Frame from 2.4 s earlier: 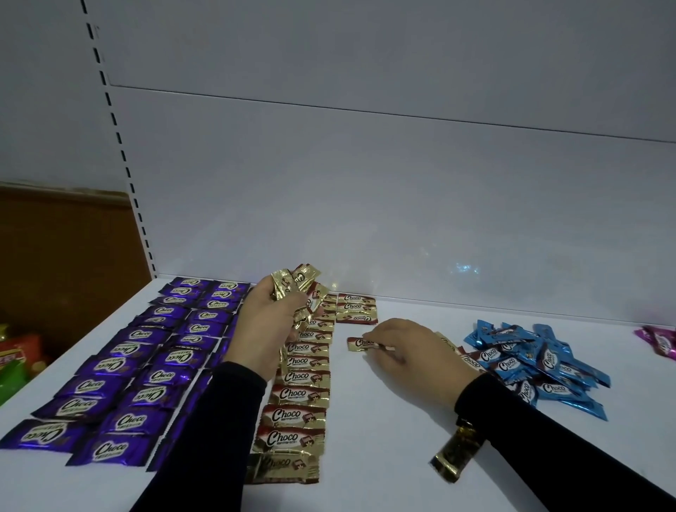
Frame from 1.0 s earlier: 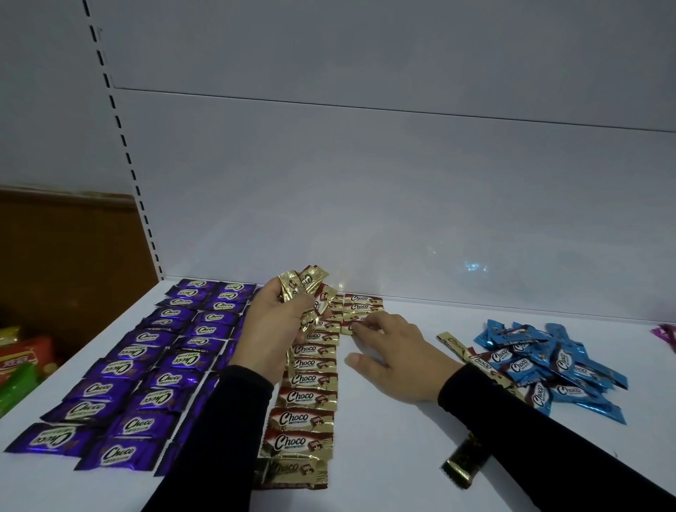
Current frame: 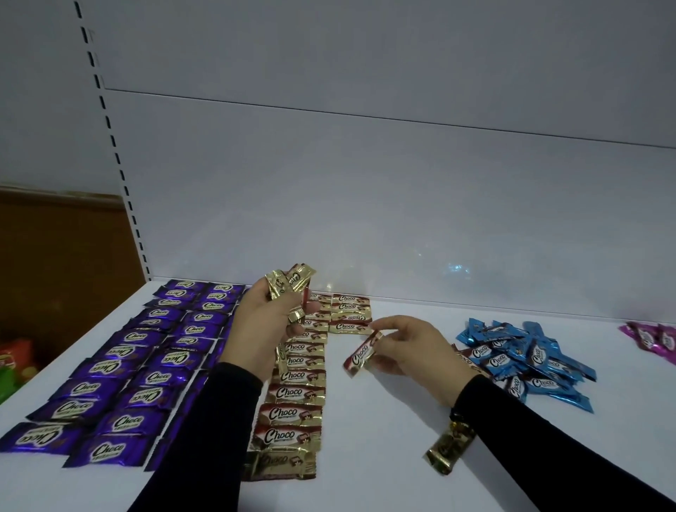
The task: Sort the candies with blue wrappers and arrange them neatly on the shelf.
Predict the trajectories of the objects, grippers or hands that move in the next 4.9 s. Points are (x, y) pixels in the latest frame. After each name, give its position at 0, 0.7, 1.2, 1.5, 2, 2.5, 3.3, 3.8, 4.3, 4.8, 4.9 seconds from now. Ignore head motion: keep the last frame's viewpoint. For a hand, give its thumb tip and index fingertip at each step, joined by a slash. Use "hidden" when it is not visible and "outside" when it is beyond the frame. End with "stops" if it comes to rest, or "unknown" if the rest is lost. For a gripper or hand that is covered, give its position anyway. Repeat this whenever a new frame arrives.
bunch of gold Choco candies: (289, 290) (291, 290) (292, 290) (292, 290) (303, 295) (318, 315) (294, 298) stops
gold and red Choco candy: (362, 353) (360, 360) (348, 344) stops
gold and red Choco candy: hidden hidden hidden hidden hidden (341, 304) (367, 341) (362, 373) (365, 378) (377, 377) (379, 379)
left hand: (299, 292)/(302, 273) (298, 293)/(302, 274) (298, 293)/(302, 274) (299, 293)/(302, 276) (311, 299)/(315, 281) (334, 317)/(343, 297) (302, 295)/(306, 281) stops
right hand: (375, 345)/(370, 330) (371, 363)/(354, 358) (349, 365)/(348, 360) (344, 363)/(341, 351) (346, 347)/(340, 334) (356, 299)/(351, 303) (378, 341)/(372, 338) (376, 371)/(367, 366) (384, 368)/(369, 364) (390, 368)/(365, 364) (393, 375)/(359, 369)

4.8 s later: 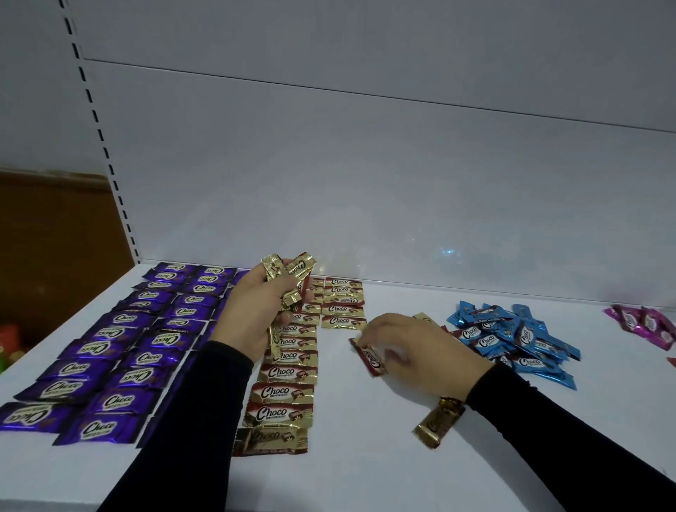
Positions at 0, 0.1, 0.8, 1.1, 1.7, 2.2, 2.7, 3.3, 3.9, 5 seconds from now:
bunch of gold Choco candies: (288, 279) (289, 277) (289, 278) (289, 278) (290, 278) (310, 296) (309, 340) (318, 365) (321, 359) (239, 309)
gold and red Choco candy: (369, 357) (370, 359) (348, 351) (341, 340) (338, 334) (344, 335) stops
gold and red Choco candy: hidden hidden hidden hidden hidden (334, 284) (366, 306) (372, 340) (386, 363) (336, 357)
left hand: (294, 278)/(298, 264) (294, 277)/(299, 265) (293, 278)/(299, 264) (293, 277)/(298, 263) (294, 277)/(299, 264) (324, 294)/(332, 279) (328, 343)/(335, 324) (335, 357)/(344, 350) (342, 354)/(356, 341) (251, 300)/(260, 295)
right hand: (382, 348)/(357, 345) (384, 356)/(351, 349) (349, 373)/(345, 360) (342, 362)/(347, 362) (340, 358)/(342, 353) (363, 292)/(354, 291) (391, 302)/(394, 299) (380, 344)/(380, 333) (380, 374)/(378, 338) (332, 376)/(346, 386)

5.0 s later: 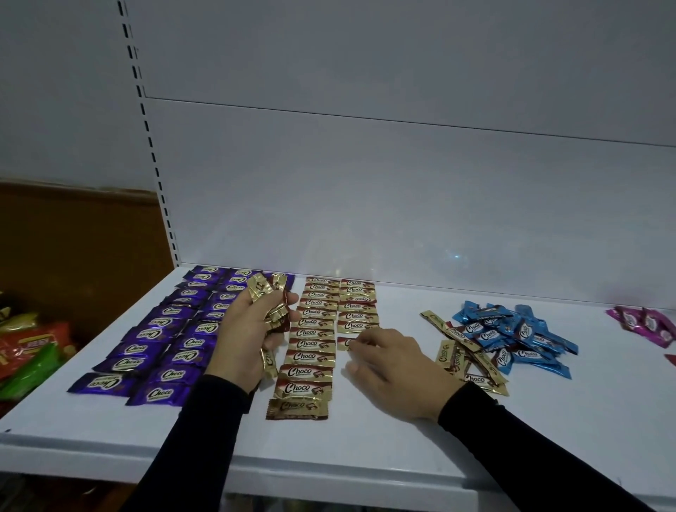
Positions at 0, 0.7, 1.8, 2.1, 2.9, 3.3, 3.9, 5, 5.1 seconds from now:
bunch of gold Choco candies: (270, 301) (273, 301) (323, 341) (315, 338) (289, 328) (282, 325) (276, 326) (323, 346) (315, 346)
gold and red Choco candy: hidden hidden (355, 345) (362, 344) (376, 381) (362, 363) (352, 354) hidden hidden
left hand: (280, 294)/(287, 290) (282, 294)/(290, 290) (344, 337)/(354, 331) (332, 336)/(343, 328) (302, 327)/(311, 322) (295, 325)/(302, 320) (288, 326)/(296, 322) (337, 346)/(348, 336) (328, 345)/(341, 335)
right hand: (349, 359)/(360, 369) (348, 357)/(356, 359) (364, 327)/(361, 329) (375, 329)/(373, 320) (370, 358)/(365, 353) (358, 393)/(356, 366) (348, 379)/(351, 362) (353, 335)/(352, 334) (362, 336)/(361, 334)

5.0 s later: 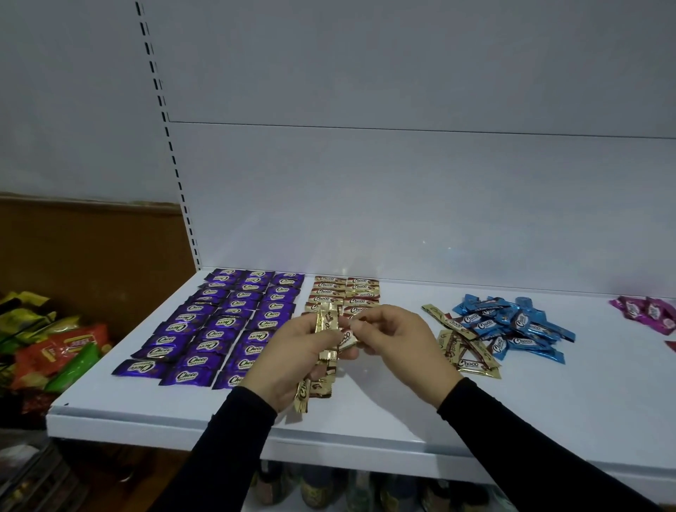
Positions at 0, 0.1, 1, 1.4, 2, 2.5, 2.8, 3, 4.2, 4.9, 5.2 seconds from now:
bunch of gold Choco candies: (325, 333) (319, 333) (281, 325) (285, 324) (288, 328) (331, 366) (313, 374) (311, 354) (281, 347) (291, 351) hidden
gold and red Choco candy: (350, 337) (351, 334) (364, 362) (357, 355) (352, 352) hidden hidden hidden (359, 355) stops
gold and red Choco candy: hidden hidden hidden hidden hidden (342, 342) (357, 338) (355, 344) (359, 372) (356, 367) (356, 367)
left hand: (338, 333)/(348, 324) (330, 332)/(341, 323) (291, 321)/(303, 317) (295, 320)/(308, 314) (299, 327)/(309, 321) (361, 351)/(367, 353) (345, 336)/(353, 347) (342, 354)/(349, 341) (298, 323)/(312, 328) (315, 334)/(326, 336) (356, 360)/(369, 365)
right hand: (352, 322)/(352, 322) (360, 323)/(359, 321) (367, 357)/(360, 351) (353, 379)/(351, 359) (352, 372)/(348, 350) (354, 328)/(350, 334) (372, 332)/(371, 325) (368, 345)/(367, 334) (358, 384)/(354, 381) (356, 370)/(352, 357) (353, 339)/(344, 348)

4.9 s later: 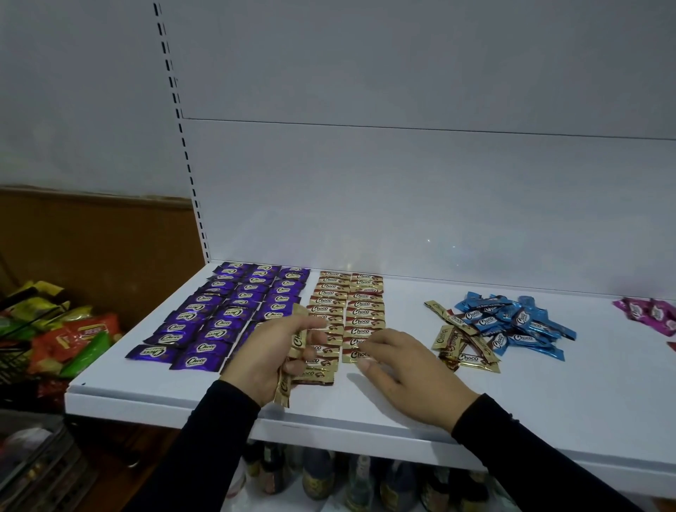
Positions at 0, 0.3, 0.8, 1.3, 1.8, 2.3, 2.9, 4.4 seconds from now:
gold and red Choco candy: hidden (340, 357) (359, 341) (364, 344) (365, 372) (356, 371) hidden (360, 370)
gold and red Choco candy: hidden (291, 408) (294, 395) (290, 397) (278, 385) (280, 386) (319, 370) (360, 354)
left hand: (320, 324)/(329, 327) (358, 350)/(371, 355) (344, 344)/(353, 334) (342, 337)/(342, 338) (301, 315)/(311, 317) (304, 316)/(314, 318) (300, 292)/(315, 295) (339, 347)/(347, 335)
right hand: (358, 360)/(354, 348) (355, 329)/(346, 338) (372, 335)/(368, 330) (359, 356)/(357, 330) (360, 374)/(356, 354) (353, 388)/(353, 378) (334, 360)/(340, 354) (369, 352)/(372, 341)

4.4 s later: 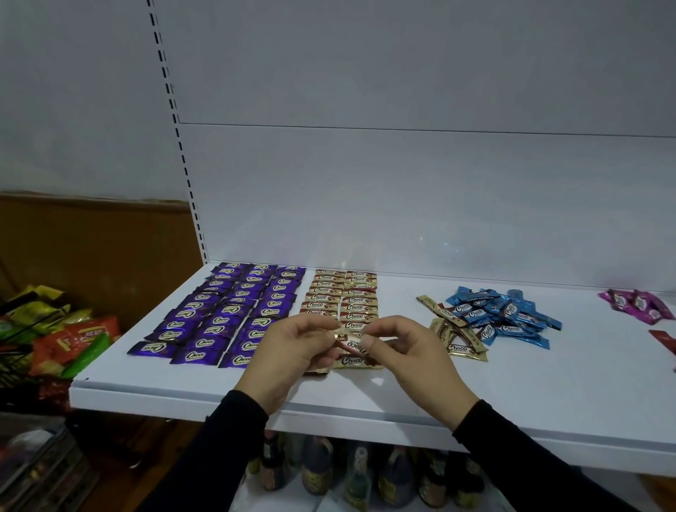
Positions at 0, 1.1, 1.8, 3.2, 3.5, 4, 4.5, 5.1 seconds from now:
gold and red Choco candy: (353, 345) (357, 376) (346, 374) (341, 373) stops
small heap of gold Choco candies: (453, 338) (453, 338) (453, 338) (446, 340) (456, 342) (467, 344) (462, 349) (442, 336)
left hand: (331, 338)/(339, 327) (314, 341)/(311, 326) (310, 373)/(299, 333) (444, 356)/(426, 345) (433, 345)/(428, 353) (453, 321)/(440, 327) (443, 334)/(445, 320) (439, 333)/(443, 325)
right hand: (360, 341)/(363, 331) (355, 383)/(352, 362) (343, 409)/(340, 376) (459, 355)/(455, 334) (475, 367)/(465, 354) (464, 359)/(478, 360) (469, 352)/(472, 352) (492, 330)/(478, 327)

